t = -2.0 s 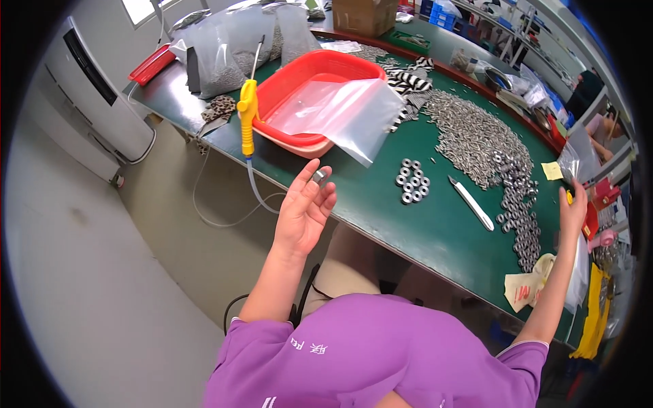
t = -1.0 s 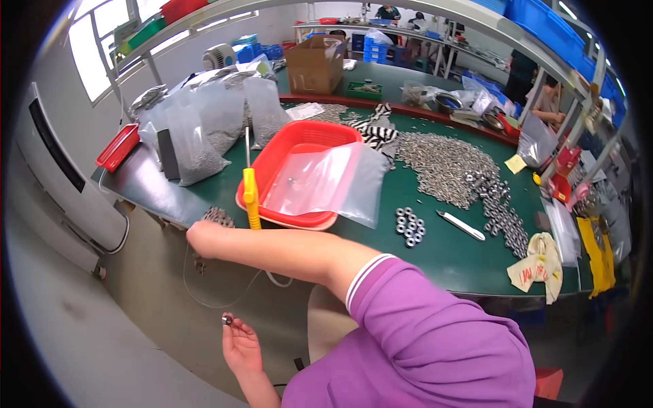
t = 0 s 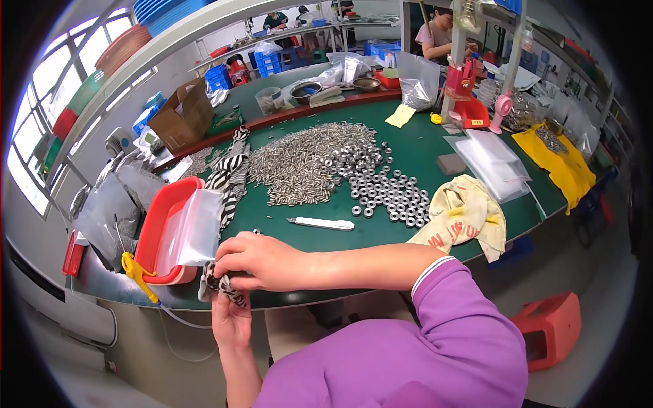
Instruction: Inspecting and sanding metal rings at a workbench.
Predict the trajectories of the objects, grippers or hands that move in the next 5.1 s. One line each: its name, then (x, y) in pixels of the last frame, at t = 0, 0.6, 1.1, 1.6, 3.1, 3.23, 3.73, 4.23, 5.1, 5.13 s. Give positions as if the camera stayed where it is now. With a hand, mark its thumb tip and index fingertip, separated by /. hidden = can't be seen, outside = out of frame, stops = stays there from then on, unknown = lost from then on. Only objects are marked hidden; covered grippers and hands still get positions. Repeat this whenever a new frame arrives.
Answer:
shiny metal ring: hidden hidden hidden hidden (257, 252) (260, 255) (264, 240) (263, 252) (252, 254) (253, 254)
leopard-print cloth: (220, 286) (248, 255) (251, 248) (253, 255) (253, 262) (250, 255) (223, 241) (221, 248) stops
left hand: (221, 293)/(218, 272) (237, 248)/(239, 234) (227, 247)/(242, 234) (244, 248)/(251, 241) (246, 255)/(249, 241) (246, 248)/(249, 239) (235, 259)/(211, 243) (263, 256)/(256, 241) (250, 258)/(247, 245) (251, 259)/(246, 247)
right hand: (237, 282)/(224, 274) (263, 251)/(254, 240) (269, 241)/(268, 233) (264, 249)/(263, 243) (265, 255)/(260, 248) (268, 259)/(260, 250) (272, 243)/(270, 235) (273, 250)/(265, 242) (305, 148)/(300, 119) (311, 139)/(307, 109)

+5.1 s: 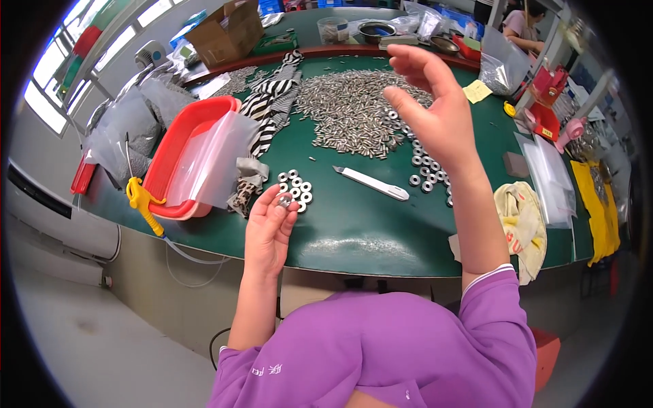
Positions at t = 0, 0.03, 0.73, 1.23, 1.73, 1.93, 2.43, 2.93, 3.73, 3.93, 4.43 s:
shiny metal ring: (285, 200) (287, 200) (311, 209) (326, 212) (338, 218) (340, 218) (337, 216) (341, 224) (342, 220) (341, 219) (335, 215)
gray sanding block: (516, 164) (516, 164) (513, 164) (367, 182) (356, 199) (355, 200) (356, 200) (353, 200) (359, 199) (358, 206) (376, 181)
left hand: (283, 204)/(281, 188) (283, 206)/(280, 190) (303, 215)/(303, 202) (324, 221)/(316, 206) (337, 229)/(314, 189) (338, 229)/(303, 181) (334, 228)/(292, 177) (343, 235)/(304, 179) (340, 232)/(301, 180) (341, 232)/(302, 180) (333, 228)/(291, 177)
right hand: (394, 93)/(397, 56) (405, 85)/(410, 48) (510, 165)/(520, 156) (382, 210)/(367, 142) (372, 229)/(358, 173) (369, 234)/(356, 174) (369, 236)/(360, 175) (366, 240)/(354, 184) (370, 238)/(358, 179) (369, 244)/(355, 190) (378, 222)/(377, 159)

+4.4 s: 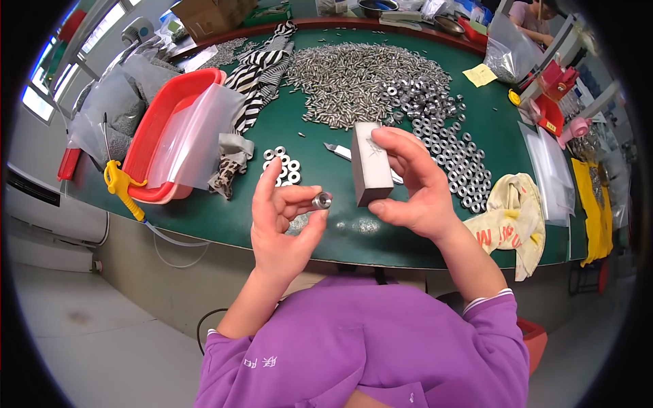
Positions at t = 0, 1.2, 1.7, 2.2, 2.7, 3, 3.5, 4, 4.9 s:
shiny metal ring: (322, 200) hidden (309, 205) (315, 201) (323, 204) (325, 208) (322, 205) (319, 201) (313, 196)
gray sanding block: (371, 163) (340, 194) (504, 125) (348, 191) (354, 167) (360, 169) (355, 172) (357, 172) (352, 162)
left hand: (321, 214)/(273, 157) (325, 221)/(285, 165) (300, 208)/(301, 182) (305, 208)/(306, 193) (317, 215)/(290, 171) (321, 217)/(289, 171) (320, 211)/(287, 167) (305, 205)/(310, 184) (301, 199)/(310, 187)
right hand: (371, 210)/(373, 138) (356, 230)/(335, 178) (501, 135)/(519, 106) (371, 222)/(349, 158) (367, 194)/(355, 141) (367, 194)/(364, 141) (363, 199)/(360, 145) (370, 202)/(362, 141) (360, 191)/(358, 133)

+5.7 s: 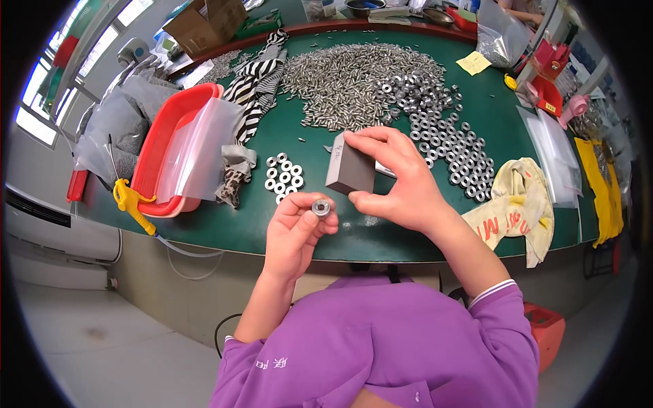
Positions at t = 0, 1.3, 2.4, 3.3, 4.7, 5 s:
shiny metal ring: (321, 208) (313, 202) hidden (300, 194) (284, 196) (289, 189)
gray sanding block: (351, 164) (341, 179) (333, 212) (354, 164) (526, 149) (526, 149)
white utility knife: (382, 168) (382, 168) (382, 168) (382, 168) (382, 168) (363, 160)
left hand: (309, 210)/(315, 198) (308, 207)/(310, 191) (304, 204)/(305, 189) (293, 197)/(302, 179) (275, 205)/(280, 184) (280, 195)/(281, 172)
right hand: (364, 190)/(354, 136) (357, 213)/(337, 156) (353, 238)/(321, 186) (364, 191)/(358, 138) (441, 145)/(439, 114) (389, 169)/(381, 144)

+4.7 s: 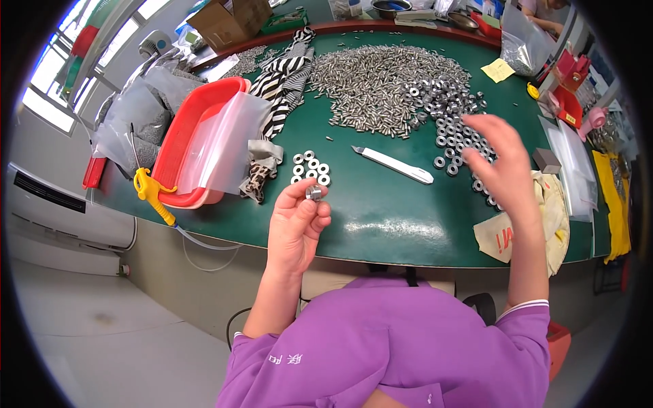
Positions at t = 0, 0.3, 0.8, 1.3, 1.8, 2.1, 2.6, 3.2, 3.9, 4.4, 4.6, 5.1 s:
shiny metal ring: (314, 193) (320, 186) (316, 184) (303, 179) (313, 181) (313, 179) (305, 177) (309, 180) (316, 176) (312, 174) (310, 170) (303, 174)
white utility knife: (394, 164) (395, 162) (396, 151) (368, 190) (375, 189) (379, 195) (377, 189) (372, 190) (379, 194) (389, 173) (388, 171) (379, 179)
left hand: (306, 201)/(311, 180) (311, 191)/(312, 168) (311, 190)/(295, 158) (300, 184)/(277, 153) (312, 185)/(286, 150) (313, 184)/(287, 149) (298, 179)/(291, 151) (299, 182)/(305, 163) (307, 177)/(300, 152) (296, 176)/(304, 162) (300, 172)/(308, 160) (290, 175)/(300, 158)
right hand: (472, 152)/(471, 121) (418, 173)/(412, 147) (415, 167)/(411, 153) (397, 206)/(380, 184) (394, 207)/(378, 183) (395, 204)/(379, 185) (395, 205)/(386, 185) (393, 209)/(377, 184) (395, 199)/(382, 192) (404, 182)/(391, 165) (401, 182)/(391, 166) (397, 192)/(382, 172)

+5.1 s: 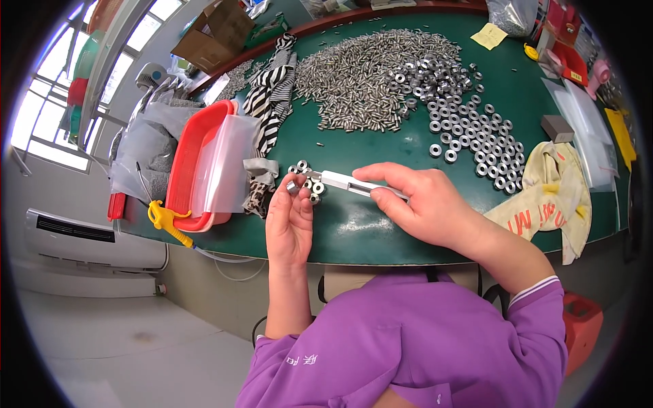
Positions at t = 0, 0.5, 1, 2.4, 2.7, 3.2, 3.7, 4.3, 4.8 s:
white utility knife: (356, 186) (348, 198) (345, 196) (357, 200) (354, 192) (343, 199) (344, 200) (349, 198) (343, 203)
left hand: (280, 192)/(289, 173) (286, 197)/(288, 172) (294, 196)/(294, 174) (303, 194)/(297, 174) (292, 192)/(292, 172) stops
right hand: (381, 194)/(364, 176) (372, 211)/(360, 191) (376, 211)/(353, 191) (375, 207)/(365, 194) (373, 208)/(362, 189) (373, 216)/(353, 195) (378, 217)/(349, 199) (383, 216)/(355, 199) (374, 220)/(350, 202)

